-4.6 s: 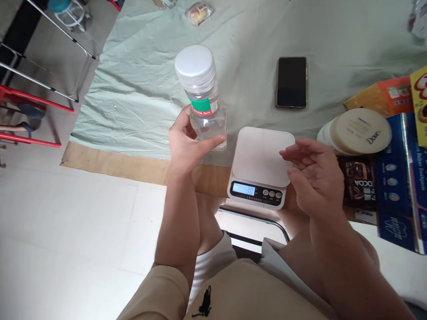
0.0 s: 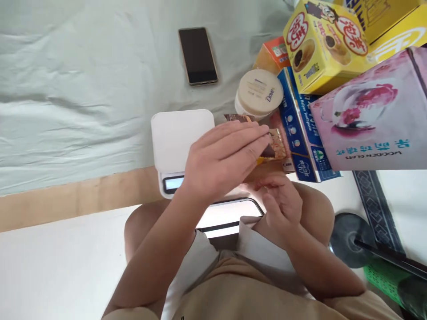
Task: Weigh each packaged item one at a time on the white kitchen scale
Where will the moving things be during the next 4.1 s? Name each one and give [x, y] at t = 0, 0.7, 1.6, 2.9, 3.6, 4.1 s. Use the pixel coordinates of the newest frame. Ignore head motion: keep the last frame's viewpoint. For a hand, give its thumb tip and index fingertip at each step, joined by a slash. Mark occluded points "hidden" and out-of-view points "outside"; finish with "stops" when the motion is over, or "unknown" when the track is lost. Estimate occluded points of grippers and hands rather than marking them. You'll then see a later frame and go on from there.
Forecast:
brown cocoa snack packet: [242, 123] [181, 144] [177, 146] [188, 145] [148, 145] [138, 163]
left hand: [254, 148]/[271, 146] [154, 147]/[168, 145] [105, 88]/[150, 130] [199, 154]/[194, 121] [170, 169]/[158, 117] [143, 187]/[150, 134]
right hand: [260, 193]/[258, 186] [193, 146]/[183, 145] [200, 161]/[194, 144] [210, 168]/[200, 150] [211, 167]/[206, 151] [214, 164]/[214, 148]

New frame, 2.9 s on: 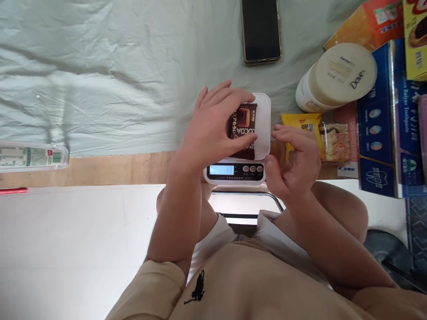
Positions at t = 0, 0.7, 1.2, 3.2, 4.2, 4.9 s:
brown cocoa snack packet: [243, 130] [211, 125] [192, 142] [196, 161] stops
yellow soap packet: [302, 130] [302, 130] [302, 130] [316, 130] [235, 129] [235, 129]
left hand: [248, 141]/[255, 103] [221, 152]/[221, 95] [190, 166]/[201, 114] [314, 152]/[335, 151] [171, 77]/[182, 93] [209, 74]/[213, 115]
right hand: [268, 157]/[272, 137] [268, 156]/[273, 138] [269, 153]/[276, 136] [360, 179]/[344, 151] unknown

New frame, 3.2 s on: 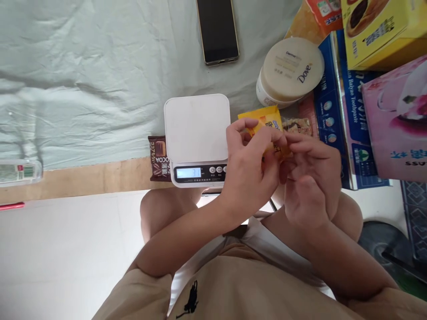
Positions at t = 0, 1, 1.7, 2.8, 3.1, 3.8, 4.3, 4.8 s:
yellow soap packet: [264, 130] [178, 136] [178, 136] [177, 135] [136, 140] [129, 164] [135, 164] [128, 162]
left hand: [266, 152]/[283, 150] [100, 91]/[111, 106] [127, 86]/[151, 125] [185, 122]/[176, 90] [153, 131]/[137, 106] [136, 152]/[134, 140] [145, 160]/[145, 142] [155, 135]/[155, 130]

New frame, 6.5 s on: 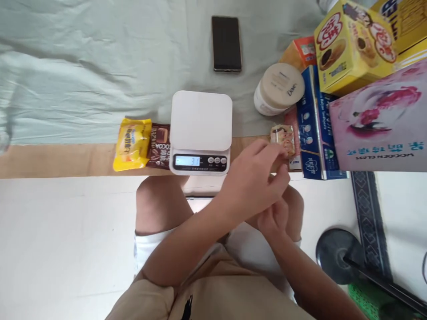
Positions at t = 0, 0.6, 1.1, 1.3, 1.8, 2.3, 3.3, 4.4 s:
clear-wrapped pastry: [283, 140] [285, 145] [194, 125] [201, 125] [197, 124] [197, 124] [144, 139] [120, 150]
left hand: [274, 164]/[282, 157] [269, 157]/[283, 128] [189, 149]/[195, 106] [195, 145]/[206, 103] [60, 28]/[110, 59] [88, 74]/[109, 105] outside/[9, 115] unknown
right hand: [250, 201]/[244, 197] [268, 188]/[265, 189] [234, 144]/[234, 140] [209, 101]/[207, 98] [228, 110]/[226, 107] [196, 125]/[193, 108] [138, 150]/[141, 130] [124, 158]/[118, 138]

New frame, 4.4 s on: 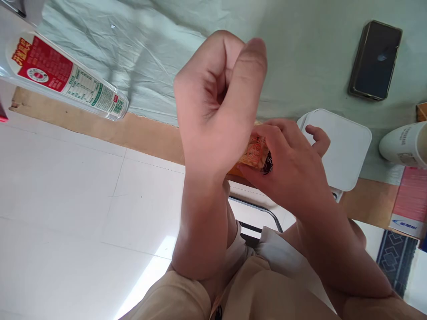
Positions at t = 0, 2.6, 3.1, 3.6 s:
clear-wrapped pastry: [254, 152] [384, 182] stops
pink cartoon glassware box: hidden outside [419, 139] [419, 139]
right hand: [245, 159]/[249, 137] outside outside [424, 207]/[425, 174]

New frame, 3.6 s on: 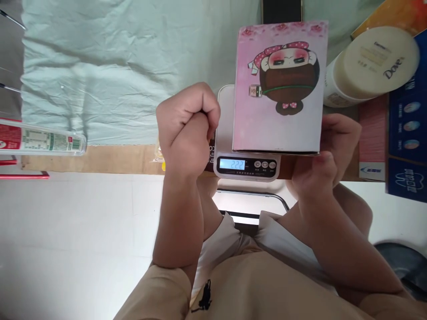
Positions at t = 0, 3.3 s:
right hand: [317, 156]/[315, 121] [298, 226]/[308, 213]

